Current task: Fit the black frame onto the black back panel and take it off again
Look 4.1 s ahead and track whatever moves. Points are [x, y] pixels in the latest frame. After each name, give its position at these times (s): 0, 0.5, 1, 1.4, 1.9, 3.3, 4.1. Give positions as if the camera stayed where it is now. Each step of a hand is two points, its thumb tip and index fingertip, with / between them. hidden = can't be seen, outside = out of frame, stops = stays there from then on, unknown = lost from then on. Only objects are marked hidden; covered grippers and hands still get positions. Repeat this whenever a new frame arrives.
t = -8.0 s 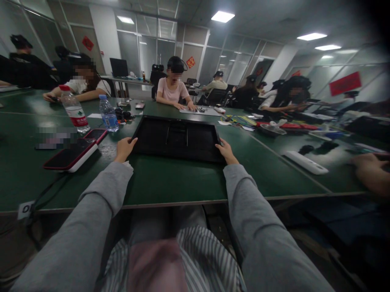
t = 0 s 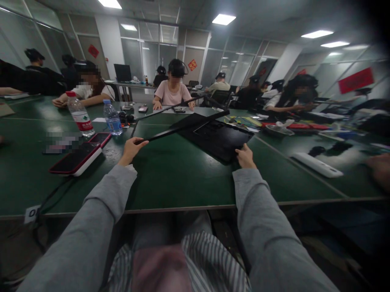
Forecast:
black rectangular frame: [178, 118] [178, 127] [182, 135] [182, 140] [182, 140] [177, 140] [177, 141]
left hand: [148, 141]/[143, 141] [151, 146]/[147, 143] [155, 157]/[149, 154] [157, 158]/[149, 157] [144, 143]/[140, 141] [137, 143]/[135, 143] [135, 142]/[133, 142]

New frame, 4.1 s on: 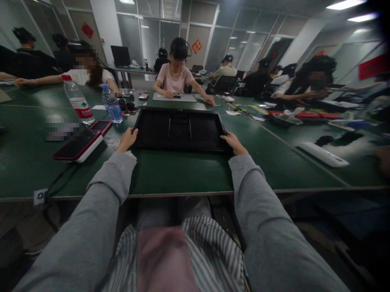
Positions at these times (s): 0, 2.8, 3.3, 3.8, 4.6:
black rectangular frame: [179, 130] [216, 103] [182, 116] [177, 128] [178, 134]
black back panel: [179, 131] [266, 132] stops
right hand: [220, 136]/[220, 130] [237, 123]/[247, 111] [221, 131]/[230, 123] [218, 136]/[219, 128] [219, 139]/[222, 132]

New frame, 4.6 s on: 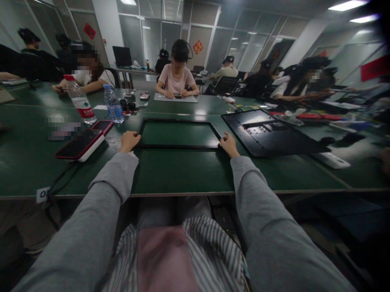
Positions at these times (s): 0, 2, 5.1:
black rectangular frame: [179, 134] [180, 131] [186, 119]
left hand: [140, 136]/[140, 135] [151, 132]/[147, 130] [157, 136]/[152, 132]

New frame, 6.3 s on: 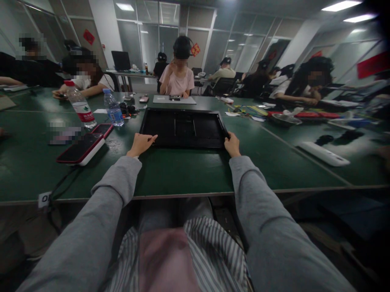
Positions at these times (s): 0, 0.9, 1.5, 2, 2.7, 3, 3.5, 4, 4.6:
black rectangular frame: [184, 129] [178, 130] [178, 130] [177, 132] [227, 130] [253, 129] [257, 118] [263, 104] [194, 107]
black back panel: [184, 130] [178, 131] [178, 131] [177, 132] [228, 131] [253, 130] [258, 131] [264, 133] [264, 133]
left hand: [157, 136]/[153, 144] [138, 133]/[133, 133] [142, 133]/[138, 127] [135, 134]/[133, 133] [132, 133]/[135, 132] [133, 133]/[135, 132] [133, 133]/[135, 132] [134, 133]/[135, 132] [142, 130]/[134, 125]

